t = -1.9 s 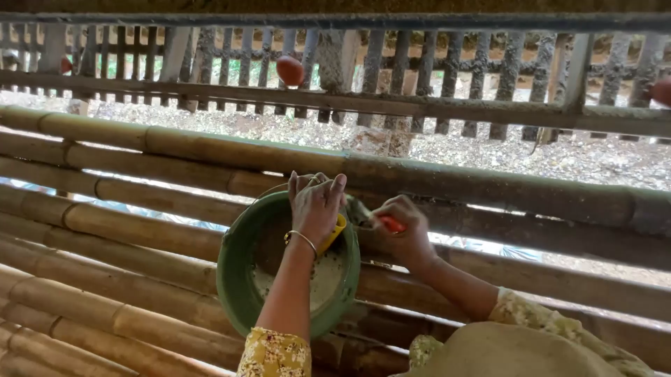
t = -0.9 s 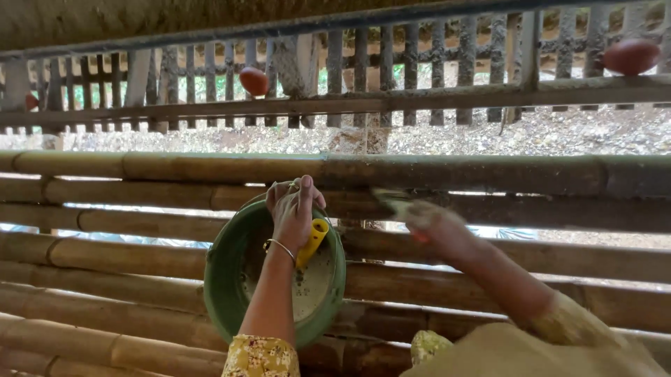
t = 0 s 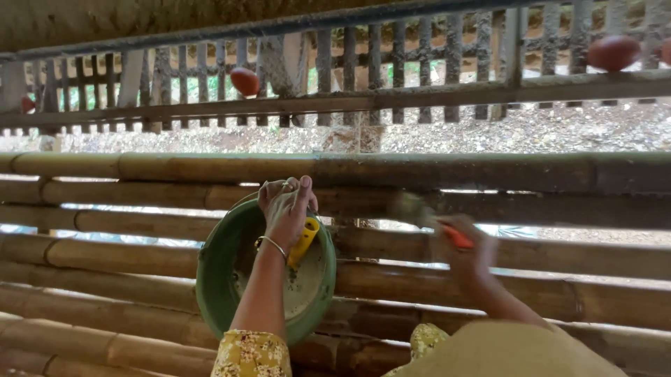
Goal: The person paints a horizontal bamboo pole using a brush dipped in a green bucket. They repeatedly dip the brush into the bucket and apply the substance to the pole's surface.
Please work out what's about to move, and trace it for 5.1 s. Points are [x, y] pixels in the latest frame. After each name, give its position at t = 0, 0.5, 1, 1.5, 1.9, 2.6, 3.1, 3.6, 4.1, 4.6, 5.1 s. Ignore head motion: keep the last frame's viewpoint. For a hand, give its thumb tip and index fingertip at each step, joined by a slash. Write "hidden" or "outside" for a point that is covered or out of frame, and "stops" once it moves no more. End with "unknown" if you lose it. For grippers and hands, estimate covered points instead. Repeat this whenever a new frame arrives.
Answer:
green plastic bucket: [266, 270] [266, 269] [266, 268] [265, 271] [263, 264] [266, 269] [267, 268] [264, 273] [243, 279] [208, 255] [200, 241]
orange-handled paintbrush: [434, 222] [380, 234] [409, 239] [426, 247] [450, 237] [434, 239] [389, 246] [384, 254] [382, 231] [184, 249] [235, 219]
left hand: [306, 177]/[315, 212] [306, 178]/[314, 211] [307, 177]/[315, 212] [316, 181]/[320, 217] [315, 183]/[320, 220] [323, 183]/[322, 216] [327, 186]/[321, 215] [321, 205]/[307, 212] [227, 192]/[219, 212] [157, 182]/[162, 198] [144, 173]/[156, 190]
right hand: [438, 229]/[435, 225] [383, 258]/[379, 250] [408, 273]/[410, 252] [427, 262]/[426, 254] [458, 250]/[457, 244] [437, 247]/[436, 244] [392, 248]/[390, 242] [388, 261]/[386, 253] [381, 236]/[380, 231] [180, 254]/[180, 250] [238, 214]/[239, 212]

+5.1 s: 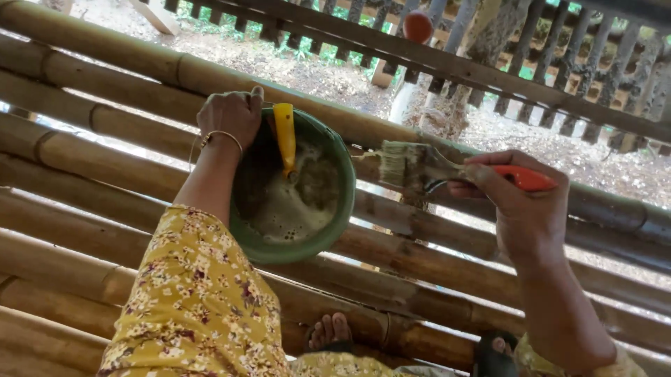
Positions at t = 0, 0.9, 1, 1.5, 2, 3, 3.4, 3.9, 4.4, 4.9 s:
green plastic bucket: [287, 183] [266, 181] [265, 180] [253, 179] [225, 165] [216, 161] [217, 160] [217, 161] [219, 158] [202, 164]
orange-handled paintbrush: [457, 172] [466, 226] [429, 210] [402, 202] [384, 195] [349, 211] [375, 232] [358, 221] [391, 183] [270, 149]
left hand: [258, 87]/[249, 111] [364, 193]/[362, 186] [362, 193]/[361, 185] [347, 202]/[346, 193] [315, 187]/[322, 171] [302, 181]/[319, 166] [305, 176]/[321, 160] [303, 163]/[287, 141] [301, 151]/[284, 155] [206, 152]/[213, 157]
right hand: [468, 168]/[468, 166] [468, 224]/[466, 218] [429, 210]/[428, 202] [408, 201]/[406, 192] [390, 194]/[390, 189] [353, 218]/[351, 211] [380, 246]/[377, 239] [360, 229]/[360, 227] [387, 183]/[388, 185] [271, 153]/[268, 143]

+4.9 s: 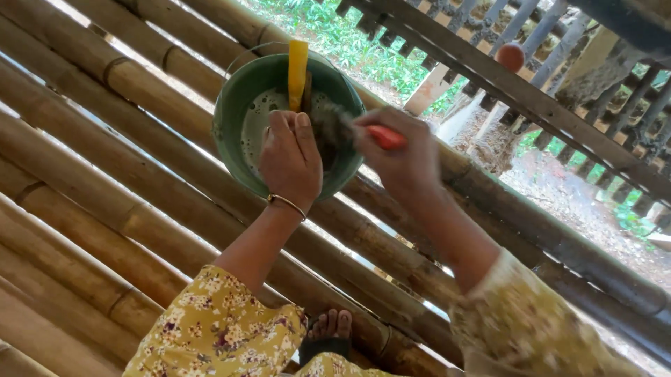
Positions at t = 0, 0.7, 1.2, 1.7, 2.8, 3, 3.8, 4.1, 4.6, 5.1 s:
orange-handled paintbrush: [354, 131] [424, 211] [444, 220] [472, 239] [416, 200] [381, 190] [419, 195] [424, 217] [412, 239] [392, 240]
left hand: [300, 115]/[298, 123] [359, 138]/[345, 142] [355, 140]/[343, 146] [355, 139]/[341, 147] [339, 132]/[336, 138] stops
right hand: [354, 135]/[354, 125] [426, 207]/[425, 205] [455, 212]/[454, 212] [485, 229]/[485, 230] [412, 203]/[415, 196] [382, 197]/[390, 195] [420, 191]/[421, 188] [427, 208]/[427, 207] [411, 249]/[410, 242] [396, 269]/[398, 252]

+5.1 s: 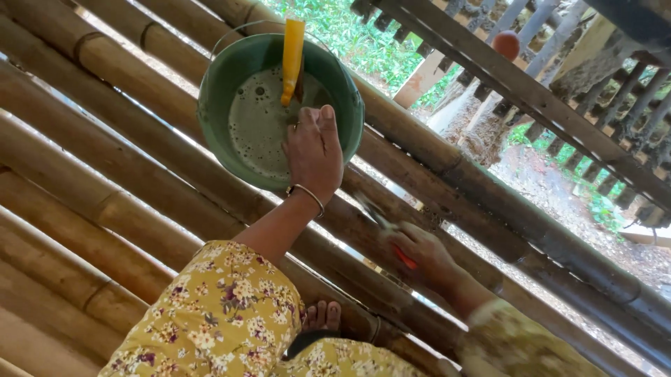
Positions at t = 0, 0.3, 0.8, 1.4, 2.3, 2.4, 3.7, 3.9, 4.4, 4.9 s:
green plastic bucket: [280, 112] [280, 113] [279, 113] [278, 113] [281, 114] [277, 114] [279, 114] [276, 114] [292, 125] [330, 149]
orange-handled paintbrush: [384, 226] [364, 211] [384, 197] [411, 218] [426, 240] [418, 224] [431, 212] [416, 193] [454, 225] [429, 256]
left hand: [330, 110]/[326, 121] [334, 110]/[330, 121] [335, 109]/[329, 122] [352, 121]/[337, 135] [347, 117]/[335, 133] [348, 116]/[336, 132] [357, 125]/[345, 137] [352, 160]/[340, 133] [359, 173]/[356, 146] [387, 204]/[388, 176]
right hand: [388, 255]/[389, 238] [357, 223]/[355, 215] [383, 198]/[383, 193] [405, 220]/[410, 214] [420, 245]/[426, 242] [418, 233]/[420, 232] [433, 211]/[431, 211] [420, 189]/[419, 187] [449, 230]/[448, 221] [428, 281]/[428, 271]

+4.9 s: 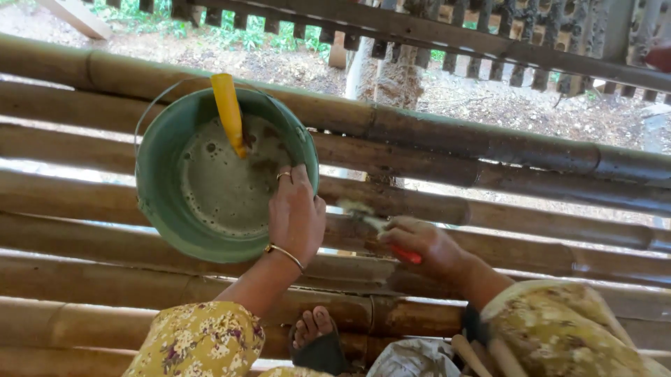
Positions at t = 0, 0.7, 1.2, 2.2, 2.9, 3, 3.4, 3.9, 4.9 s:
green plastic bucket: [226, 174] [228, 167] [232, 164] [230, 163] [231, 167] [227, 166] [228, 167] [232, 160] [237, 163]
orange-handled paintbrush: [380, 226] [441, 234] [442, 243] [439, 226] [384, 177] [421, 185] [433, 190] [421, 225] [363, 229]
left hand: [313, 199]/[302, 171] [321, 168]/[298, 146] [329, 158]/[306, 145] [323, 157]/[299, 148] [319, 157]/[298, 148] [318, 155]/[295, 147] [320, 159]/[298, 146] [332, 160]/[309, 148] [322, 153]/[305, 147]
right hand: [387, 251]/[385, 240] [439, 265]/[442, 248] [442, 260]/[441, 256] [441, 238]/[443, 239] [398, 169]/[402, 173] [440, 175]/[447, 179] [440, 179]/[442, 181] [419, 240]/[420, 239] [354, 248]/[354, 241]

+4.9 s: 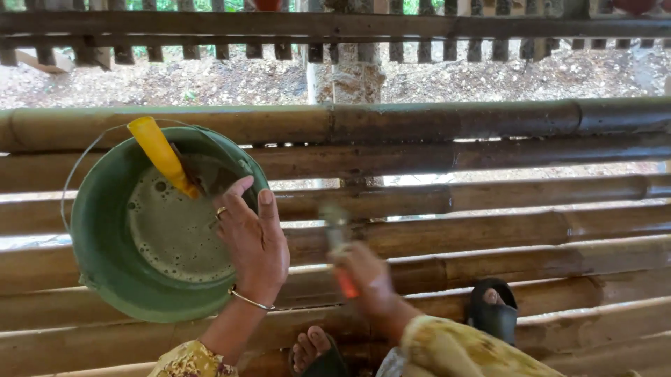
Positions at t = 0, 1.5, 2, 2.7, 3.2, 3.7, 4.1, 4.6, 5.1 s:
green plastic bucket: [170, 223] [173, 223] [172, 223] [161, 230] [168, 229] [169, 235] [167, 236] [194, 223] [228, 220]
orange-handled paintbrush: [339, 247] [439, 220] [434, 197] [366, 164] [397, 148] [324, 158] [230, 184] [413, 162] [396, 159]
left hand: [263, 193]/[251, 181] [241, 193]/[246, 182] [233, 196]/[242, 182] [256, 193]/[246, 175] [273, 183]/[246, 176] [176, 219]/[198, 203] [226, 211]/[215, 207] [290, 211]/[268, 190] [318, 210]/[289, 189]
right hand: [332, 269]/[331, 262] [434, 231]/[433, 235] [438, 204]/[436, 205] [371, 158]/[383, 159] [398, 138]/[407, 135] [325, 158]/[320, 139] [240, 186]/[234, 173] [412, 167]/[407, 157] [399, 169]/[398, 166]

